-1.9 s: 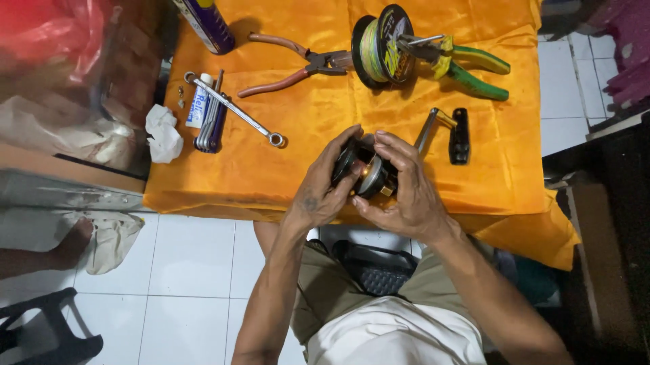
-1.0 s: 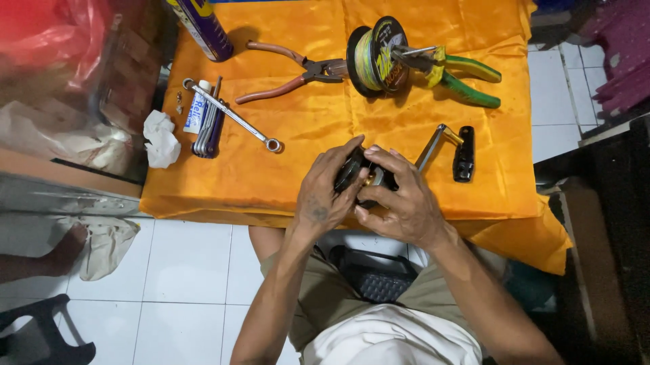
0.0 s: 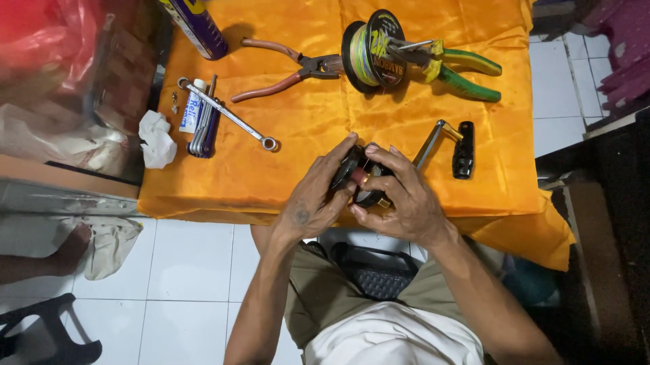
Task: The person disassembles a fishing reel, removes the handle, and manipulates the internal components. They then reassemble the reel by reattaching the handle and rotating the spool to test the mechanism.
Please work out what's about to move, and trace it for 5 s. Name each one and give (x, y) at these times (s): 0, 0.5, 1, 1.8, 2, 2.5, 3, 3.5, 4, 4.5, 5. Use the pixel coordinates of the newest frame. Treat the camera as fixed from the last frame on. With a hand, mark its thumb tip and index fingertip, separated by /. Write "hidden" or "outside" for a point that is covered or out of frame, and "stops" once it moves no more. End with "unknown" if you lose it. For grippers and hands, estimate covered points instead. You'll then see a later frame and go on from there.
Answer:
right hand: (350, 207)/(361, 188) (349, 205)/(362, 185) (348, 204)/(362, 182) (352, 208)/(358, 198) (350, 208)/(363, 186) (350, 206)/(362, 185) (352, 207)/(366, 184) (352, 206)/(359, 196) (353, 208)/(359, 201) (354, 208)/(358, 195) (355, 207)/(358, 193)

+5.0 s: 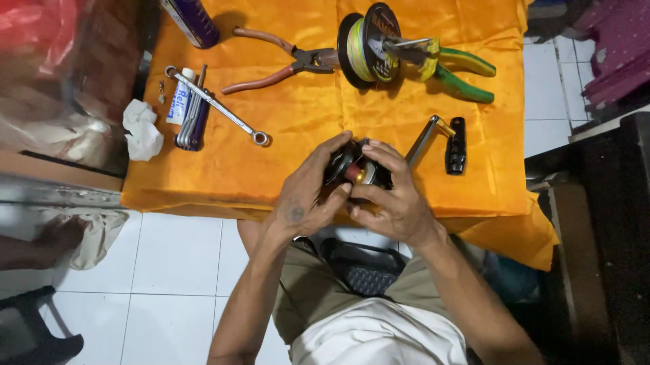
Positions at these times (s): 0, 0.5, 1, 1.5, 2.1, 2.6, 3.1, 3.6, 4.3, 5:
left hand: (347, 187)/(348, 138) (353, 183)/(350, 135) (347, 188)/(346, 135) (345, 190)/(341, 140) (344, 183)/(340, 144) (351, 188)/(343, 142) (344, 187)/(344, 142) (347, 177)/(348, 145) (336, 179)/(345, 148) (339, 177)/(346, 149)
right hand: (347, 205)/(350, 191) (344, 202)/(351, 194) (346, 205)/(350, 195) (340, 201)/(350, 192) (343, 201)/(360, 177) (347, 205)/(348, 199) (342, 201)/(354, 188) (351, 208)/(368, 176) (347, 202)/(366, 174) (347, 198)/(358, 187)

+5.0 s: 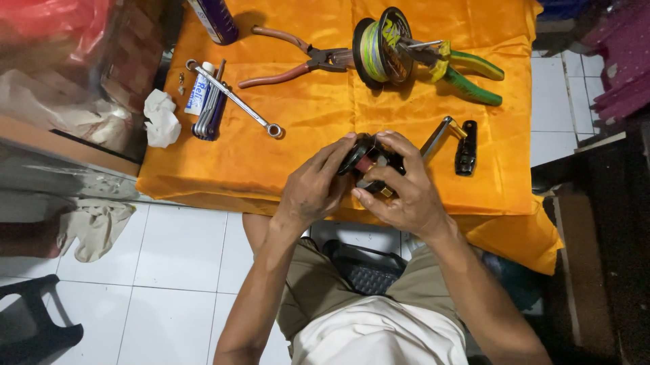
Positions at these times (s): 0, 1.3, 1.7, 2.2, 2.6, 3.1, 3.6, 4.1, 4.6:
right hand: (355, 188)/(367, 177) (352, 186)/(372, 173) (354, 187)/(372, 169) (359, 187)/(367, 181) (357, 185)/(367, 179) (356, 185)/(369, 177) (358, 187)/(371, 173) (358, 190)/(374, 162) (356, 190)/(383, 150)

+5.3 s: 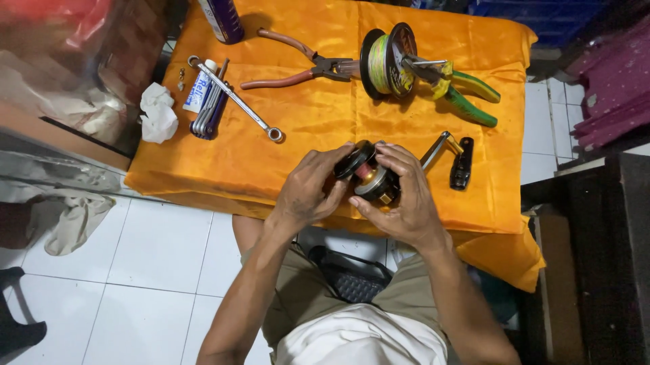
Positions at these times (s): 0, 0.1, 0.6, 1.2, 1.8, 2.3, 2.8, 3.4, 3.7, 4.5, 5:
black and gold fishing reel with crank handle: (368, 173) (366, 175) (363, 178) (380, 159) (382, 141) (378, 145) (380, 156) (377, 145) (372, 140) (380, 157) (373, 149)
left hand: (348, 174)/(353, 148) (345, 170)/(351, 146) (351, 190)/(372, 134) (370, 159)/(383, 123) (370, 146)/(372, 130) (368, 150)/(361, 138) (379, 160)/(372, 145) (364, 154)/(368, 137) (363, 150)/(363, 132) (370, 163)/(374, 150) (364, 152)/(367, 145)
right hand: (349, 197)/(378, 159) (348, 199)/(378, 163) (349, 204)/(361, 184) (362, 189)/(402, 159) (377, 167)/(419, 100) (423, 217)/(434, 178) (452, 107)/(496, 58) (434, 148)/(451, 114) (425, 192)/(437, 160) (454, 90)/(485, 50) (409, 173)/(422, 143)

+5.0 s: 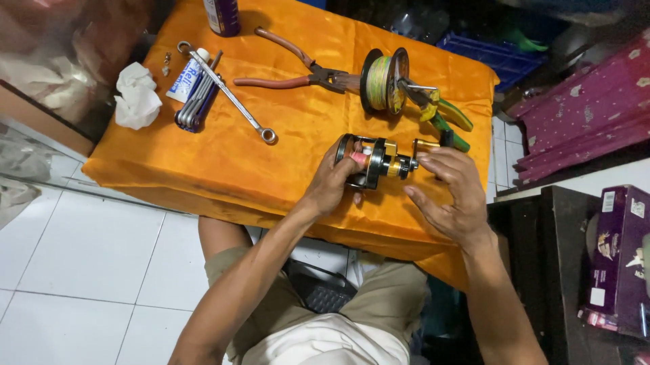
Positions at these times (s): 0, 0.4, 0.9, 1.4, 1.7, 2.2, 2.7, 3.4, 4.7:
left hand: (363, 164)/(364, 158) (363, 164)/(364, 157) (365, 161)/(366, 155) (365, 160)/(366, 156) (366, 158)/(368, 155) (362, 159)/(367, 157) (365, 149)/(370, 155) (360, 151)/(362, 156) (360, 151)/(367, 155)
right hand: (404, 188)/(421, 161) (406, 180)/(409, 160) (403, 177)/(409, 158) (402, 175)/(405, 156) (401, 178)/(409, 153) (399, 182)/(401, 157) (402, 181)/(393, 171) (388, 183)/(395, 166) (392, 180)/(405, 157)

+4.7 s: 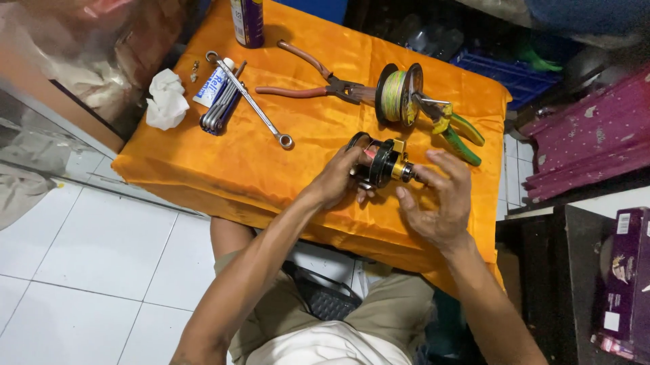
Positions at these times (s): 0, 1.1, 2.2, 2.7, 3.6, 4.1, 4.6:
right hand: (402, 188)/(416, 166) (362, 179)/(388, 176) (400, 179)/(405, 167) (396, 184)/(413, 160) (384, 192)/(397, 145) (385, 169)/(397, 137) (402, 182)/(413, 159)

